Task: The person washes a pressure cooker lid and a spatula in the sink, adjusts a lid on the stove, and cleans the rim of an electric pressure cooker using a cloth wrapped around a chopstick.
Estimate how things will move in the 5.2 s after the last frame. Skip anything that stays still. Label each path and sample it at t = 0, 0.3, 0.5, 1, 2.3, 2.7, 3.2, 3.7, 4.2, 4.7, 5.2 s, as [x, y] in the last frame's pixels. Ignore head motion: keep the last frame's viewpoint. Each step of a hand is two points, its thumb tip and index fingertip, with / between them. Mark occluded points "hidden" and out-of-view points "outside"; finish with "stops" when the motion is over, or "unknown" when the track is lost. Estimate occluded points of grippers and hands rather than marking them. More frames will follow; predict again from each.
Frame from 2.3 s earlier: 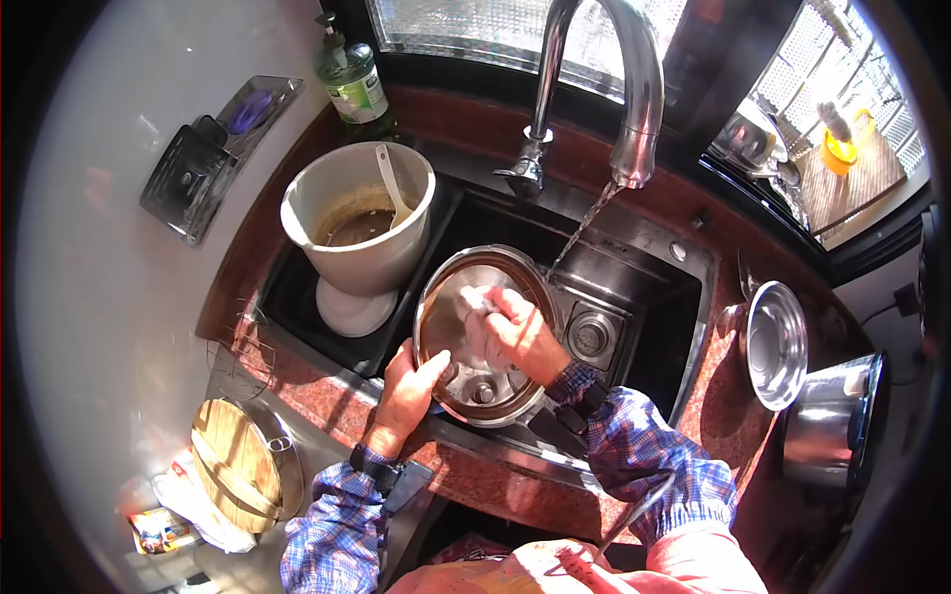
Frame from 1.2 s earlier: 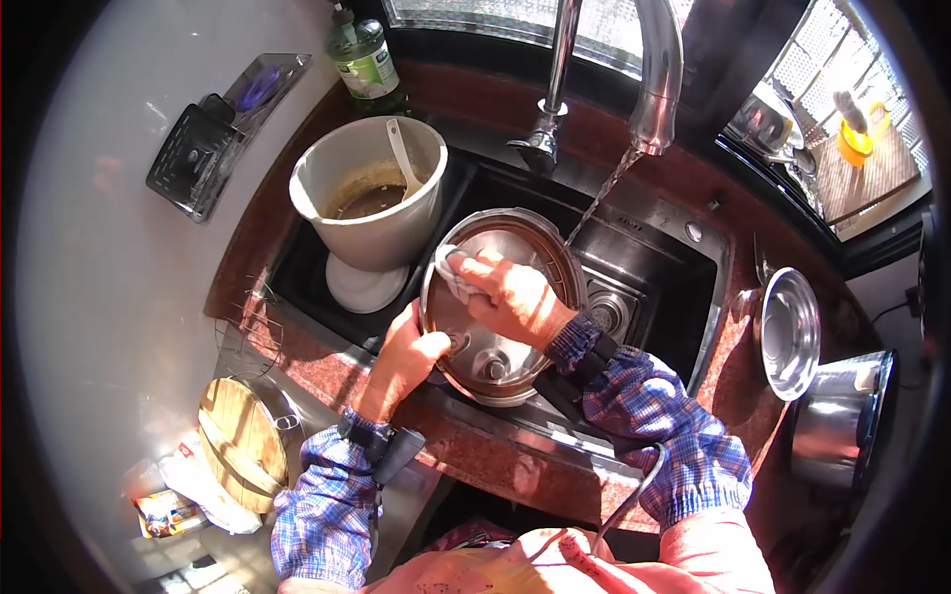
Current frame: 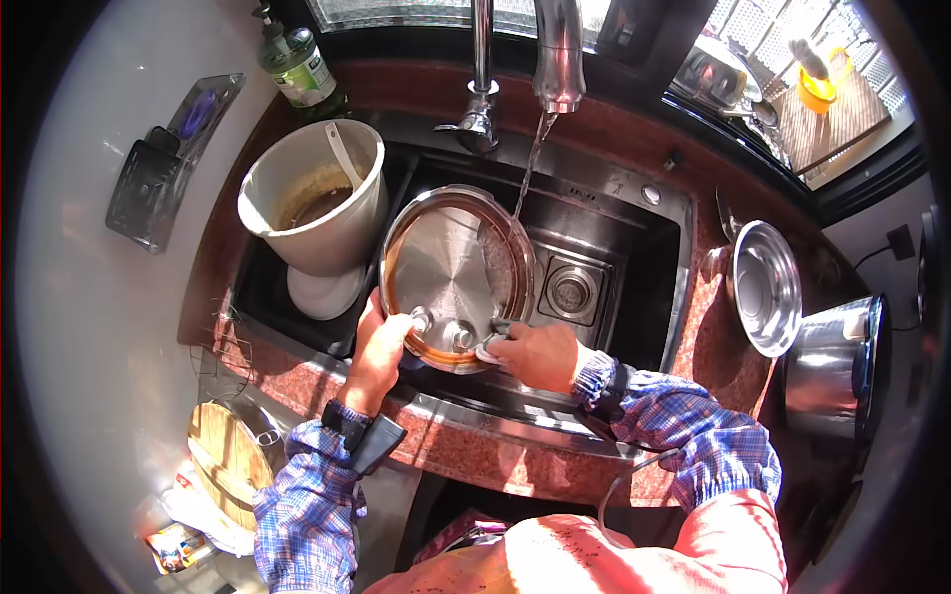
steel pressure cooker lid with blue handle: [458, 278] [454, 262] [454, 252] [450, 259] [449, 247] [455, 263] [462, 274] [464, 271] [461, 288] [457, 301] [458, 269]
white dishcloth: [492, 342] [529, 273] [531, 215] [515, 227] [496, 310] [420, 354] [462, 228] [476, 281] [457, 301] [469, 231] [412, 292]
left hand: [409, 319]/[407, 288] [411, 314]/[404, 279] [411, 304]/[404, 270] [406, 308]/[396, 271] [395, 305]/[386, 264] [403, 291]/[400, 274] [419, 288]/[414, 279] [397, 289]/[409, 291] [395, 295]/[409, 288] [409, 304]/[418, 308] [386, 284]/[401, 286]
right hand: [509, 365]/[500, 354] [543, 299]/[527, 281] [534, 235]/[532, 209] [518, 239]/[521, 217] [507, 329]/[505, 317] [418, 339]/[427, 355] [473, 232]/[463, 210] [481, 276]/[469, 260] [458, 298]/[454, 278] [483, 213]/[482, 195] [416, 320]/[409, 300]

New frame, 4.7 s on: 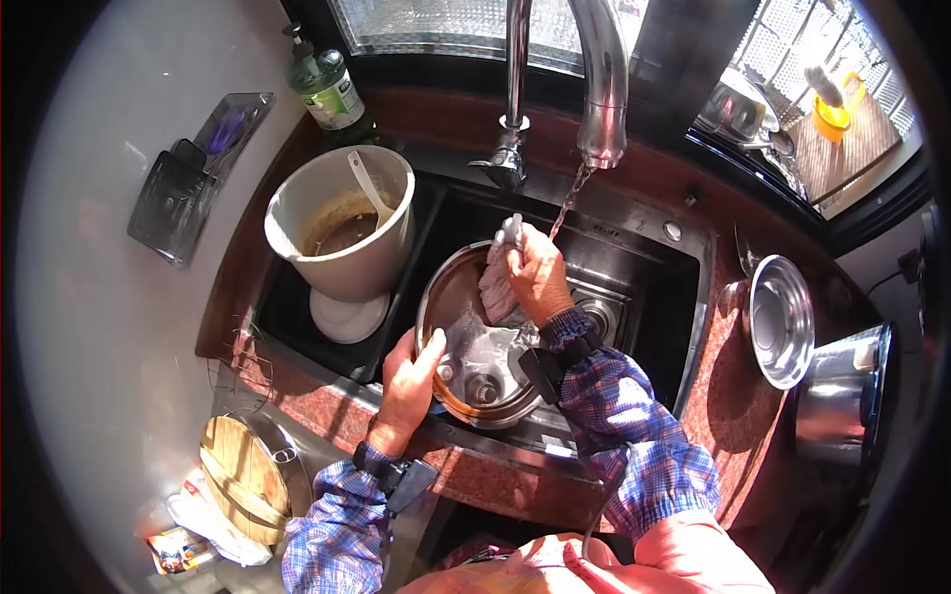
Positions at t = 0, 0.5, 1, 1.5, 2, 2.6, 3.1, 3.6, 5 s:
steel pressure cooker lid with blue handle: [484, 336] [486, 305] [481, 321] [470, 291] [477, 292] [488, 308] [565, 294] [533, 302] [559, 293]
white dishcloth: [501, 270] [450, 330] [456, 272] [510, 356] [547, 280] [610, 401] stops
left hand: [438, 337]/[445, 340] [416, 317]/[430, 319] [426, 317]/[435, 319] [399, 301]/[408, 303] [426, 307]/[426, 308] [394, 318]/[418, 314] [489, 315]/[503, 315] [467, 319]/[471, 310] [501, 272]/[511, 268]
right hand: [512, 249]/[511, 232] [445, 353]/[438, 334] [459, 298]/[452, 275] [513, 382]/[505, 377] [540, 303]/[542, 285] [598, 304]/[574, 301] [638, 365]/[646, 293] [599, 373]/[603, 314] [634, 345]/[634, 306]

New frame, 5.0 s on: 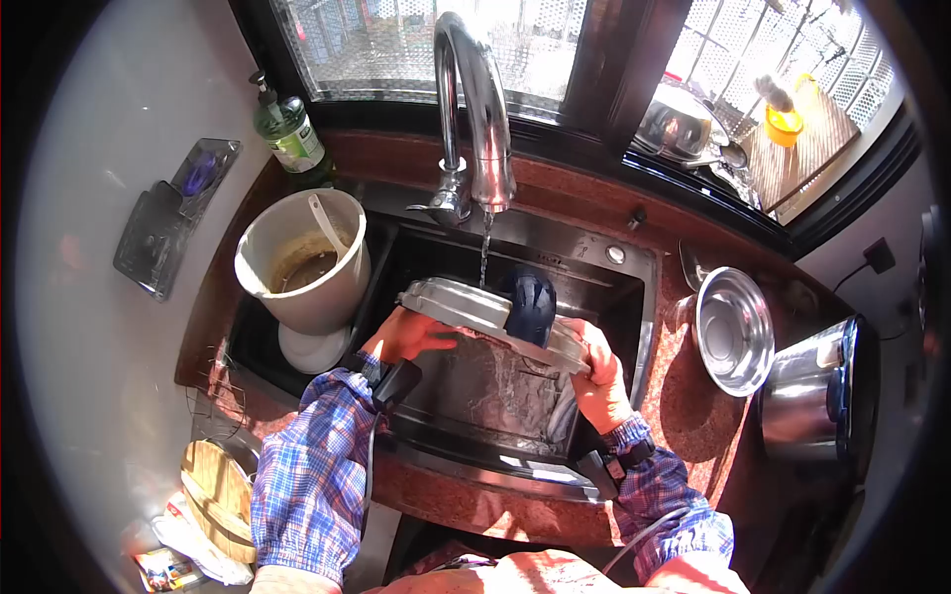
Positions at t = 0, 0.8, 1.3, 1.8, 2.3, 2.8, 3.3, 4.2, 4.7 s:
steel pressure cooker lid with blue handle: [498, 321] [454, 342] [460, 318] [470, 323] [476, 312] [492, 335] [395, 354] [351, 343] [384, 355]
shallow steel bowl: [734, 330] [734, 330] [734, 330] [734, 330] [734, 330] [734, 330] [733, 331] [447, 376] [414, 362]
left hand: [445, 304]/[457, 300] [390, 285]/[390, 259] [387, 294]/[408, 303] [381, 299]/[406, 306] [414, 285]/[414, 308] [437, 275]/[447, 289] [325, 340]/[337, 338] [242, 386]/[253, 356] [281, 395]/[300, 373]
right hand: [570, 366]/[565, 329] [526, 308]/[501, 315] [547, 272]/[534, 263] [471, 344]/[498, 340] [494, 328]/[501, 318] [491, 387]/[512, 348] [706, 381]/[716, 368] [465, 403]/[455, 396] [528, 401]/[524, 385]

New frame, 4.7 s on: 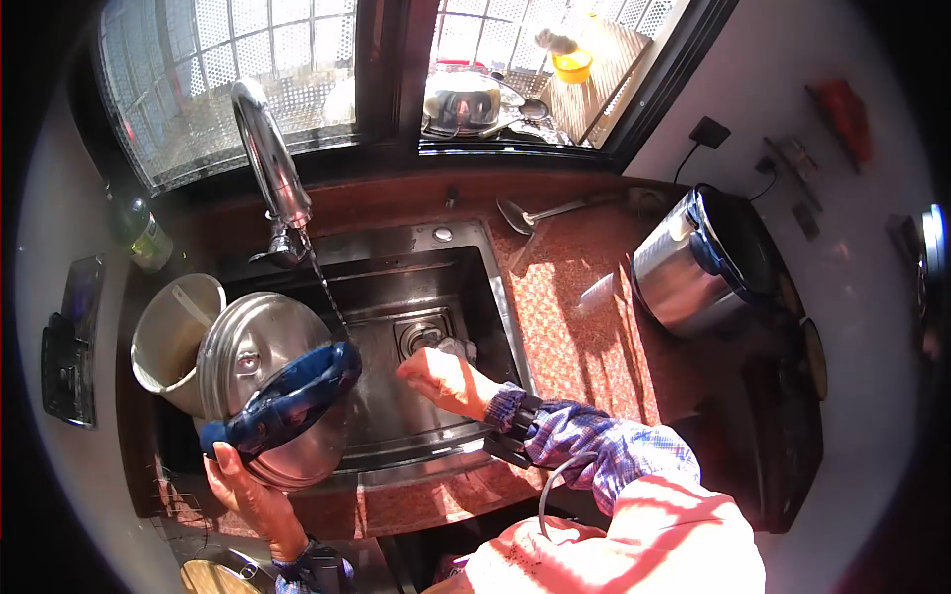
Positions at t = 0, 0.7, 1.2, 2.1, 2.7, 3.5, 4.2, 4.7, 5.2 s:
steel pressure cooker lid with blue handle: [276, 392] [472, 353] [564, 305] [568, 285] stops
shallow steel bowl: [316, 404] [273, 403] stops
metal spatula with dark handle: [544, 214] [544, 214] [544, 214] [532, 211] [528, 220] [444, 239] [387, 314] [438, 323] [373, 335]
left hand: [210, 454]/[218, 435] [363, 377]/[400, 358] [408, 475]/[393, 465] [410, 479]/[380, 474] [413, 475]/[388, 474] [398, 439]/[386, 425] [293, 270]/[312, 257] [330, 248]/[331, 252] [328, 291]/[364, 301]
right hand: [415, 384]/[405, 372] [499, 364]/[495, 319] [579, 298]/[575, 272] [569, 216]/[559, 209] [556, 215]/[551, 211] [468, 234]/[455, 230] [464, 374]/[449, 337] [502, 405]/[479, 389] [453, 390]/[434, 401]

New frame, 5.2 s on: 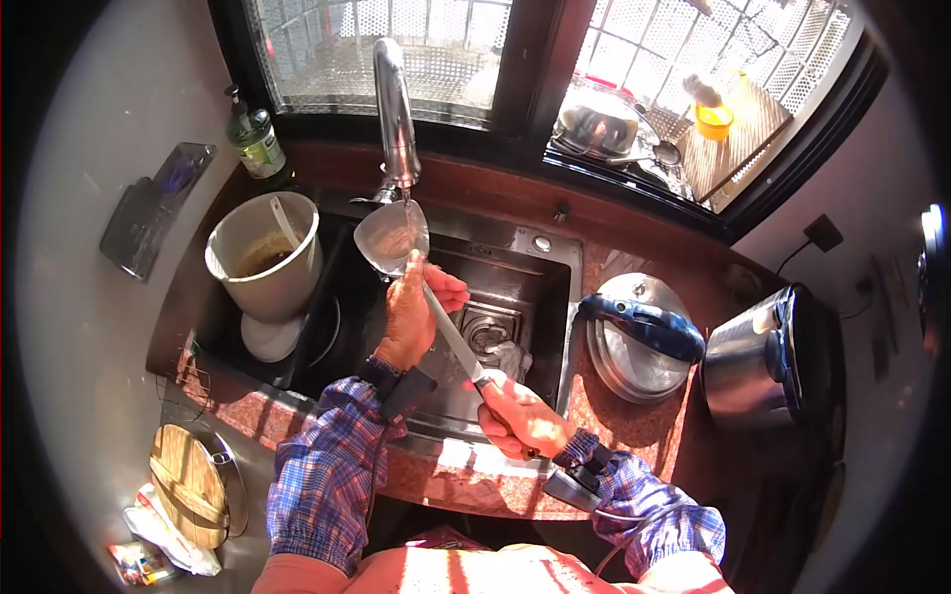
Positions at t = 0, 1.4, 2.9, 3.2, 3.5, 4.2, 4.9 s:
metal spatula with dark handle: [438, 309] [520, 318] [771, 558] outside outside hidden hidden
chrome faucet handle: [376, 199] [382, 203] [481, 260] stops
left hand: [413, 254]/[443, 276] [364, 196]/[362, 210] [597, 473]/[601, 454] [760, 541]/[773, 533] [836, 522]/[844, 518] [837, 509]/[835, 510] [836, 510]/[835, 512]
right hand: [488, 388]/[466, 391] [555, 416]/[564, 393] outside outside outside outside [810, 576]/[807, 576]

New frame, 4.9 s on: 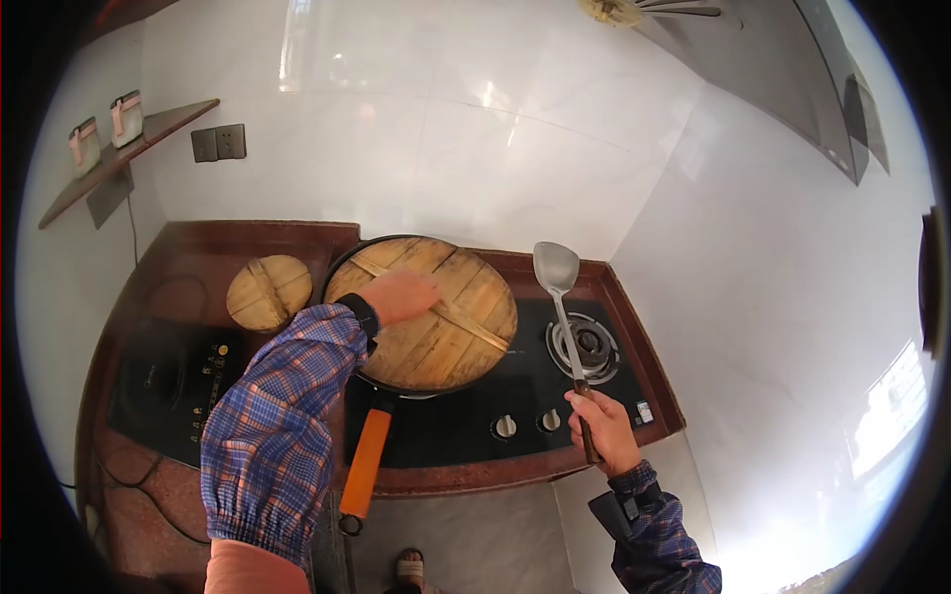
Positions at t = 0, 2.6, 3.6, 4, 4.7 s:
metal spatula with dark handle: [566, 334] [559, 507] hidden hidden hidden
left hand: [426, 298]/[430, 296] outside unknown
right hand: [575, 398]/[570, 401] outside outside unknown

